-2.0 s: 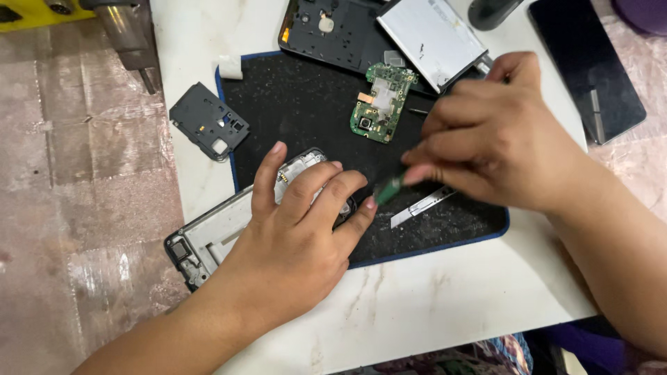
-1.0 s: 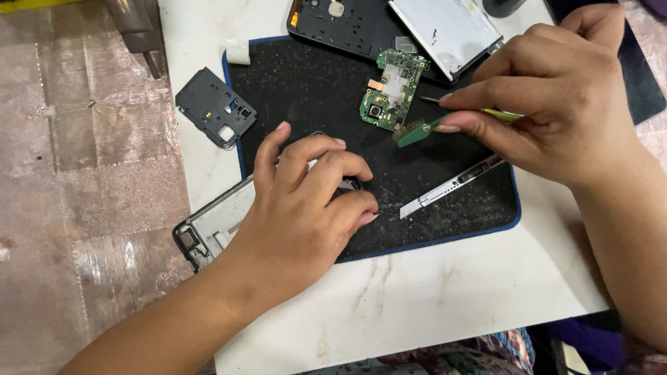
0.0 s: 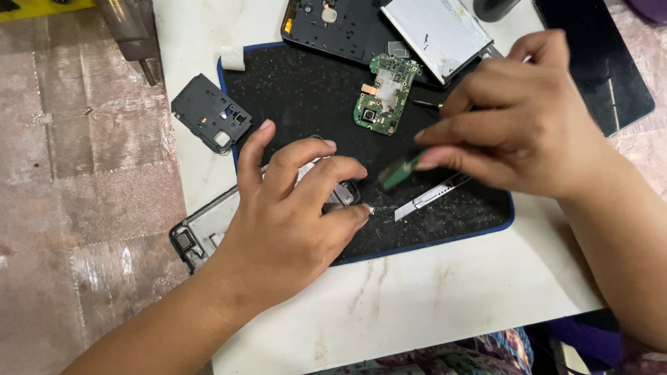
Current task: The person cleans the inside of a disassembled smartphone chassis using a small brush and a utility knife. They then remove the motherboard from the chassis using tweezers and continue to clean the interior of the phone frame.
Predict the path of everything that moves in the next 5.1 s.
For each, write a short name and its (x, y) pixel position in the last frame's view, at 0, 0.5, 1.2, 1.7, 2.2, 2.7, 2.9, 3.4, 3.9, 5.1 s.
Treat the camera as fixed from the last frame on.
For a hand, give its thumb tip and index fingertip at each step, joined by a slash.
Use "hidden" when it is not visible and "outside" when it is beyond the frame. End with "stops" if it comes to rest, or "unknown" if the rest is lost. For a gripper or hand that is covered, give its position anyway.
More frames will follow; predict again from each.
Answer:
small green brush: (402, 171) (396, 199) (419, 130) (412, 138) (411, 142) (410, 161) (407, 195) (392, 206) (403, 186) (399, 187)
left hand: (365, 224)/(353, 226) (367, 221)/(349, 226) (365, 222)/(346, 230) (371, 223)/(365, 221) (369, 212)/(351, 226) (374, 232)/(358, 231) (372, 237)/(354, 235) (365, 237)/(352, 234) (369, 234)/(356, 231) (371, 231)/(378, 211)
right hand: (426, 168)/(432, 146) (419, 197)/(423, 175) (446, 127)/(455, 101) (434, 137)/(450, 108) (433, 143)/(447, 115) (434, 159)/(442, 131) (428, 198)/(430, 166) (414, 205)/(419, 180) (426, 187)/(428, 156) (418, 186)/(420, 155)

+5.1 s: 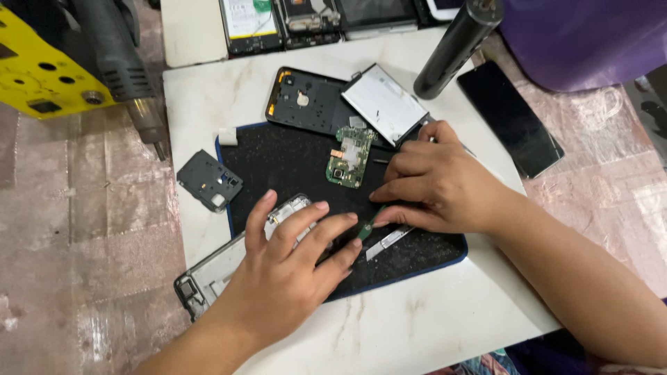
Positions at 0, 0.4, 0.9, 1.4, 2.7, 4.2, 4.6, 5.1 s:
small green brush: (367, 229) (370, 228) (377, 225) (366, 237) (364, 245) (393, 223) (407, 185) (402, 228)
smartphone chassis frame: (241, 260) (241, 260) (241, 260) (241, 260) (241, 260) (278, 240) (278, 264) (287, 279)
tiny square metal bracket: hidden hidden (353, 252) hidden (350, 247) (367, 194) stops
left hand: (345, 268)/(351, 250) (348, 262)/(341, 260) (350, 268)/(337, 255) (347, 270)/(339, 266) (345, 261)/(336, 259) (313, 268)/(272, 194) (317, 259)/(260, 170) (303, 227)/(290, 207)
right hand: (381, 227)/(381, 202) (384, 228)/(387, 198) (390, 224)/(396, 193) (379, 234)/(391, 204) (373, 247)/(389, 214) (384, 203)/(383, 192) (404, 181)/(397, 160) (404, 199)/(406, 185)

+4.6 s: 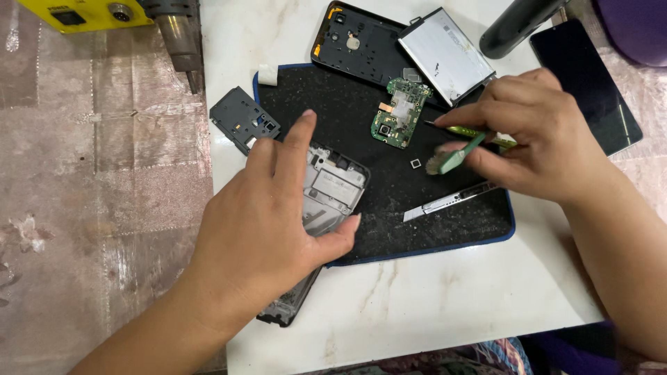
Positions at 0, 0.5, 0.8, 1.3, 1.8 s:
small green brush: (460, 155) (447, 203) (447, 203) (447, 203) hidden
smartphone chassis frame: (315, 224) (326, 239) (349, 238) (354, 254) (357, 268)
left hand: (352, 225)/(300, 121) (344, 188)/(331, 165) (356, 188)/(343, 169) (352, 185)/(364, 161) (357, 187)/(362, 173)
right hand: (456, 151)/(451, 127) (455, 171)/(459, 155) (429, 173)/(423, 159) (428, 169)/(422, 157) (388, 192)/(386, 178)

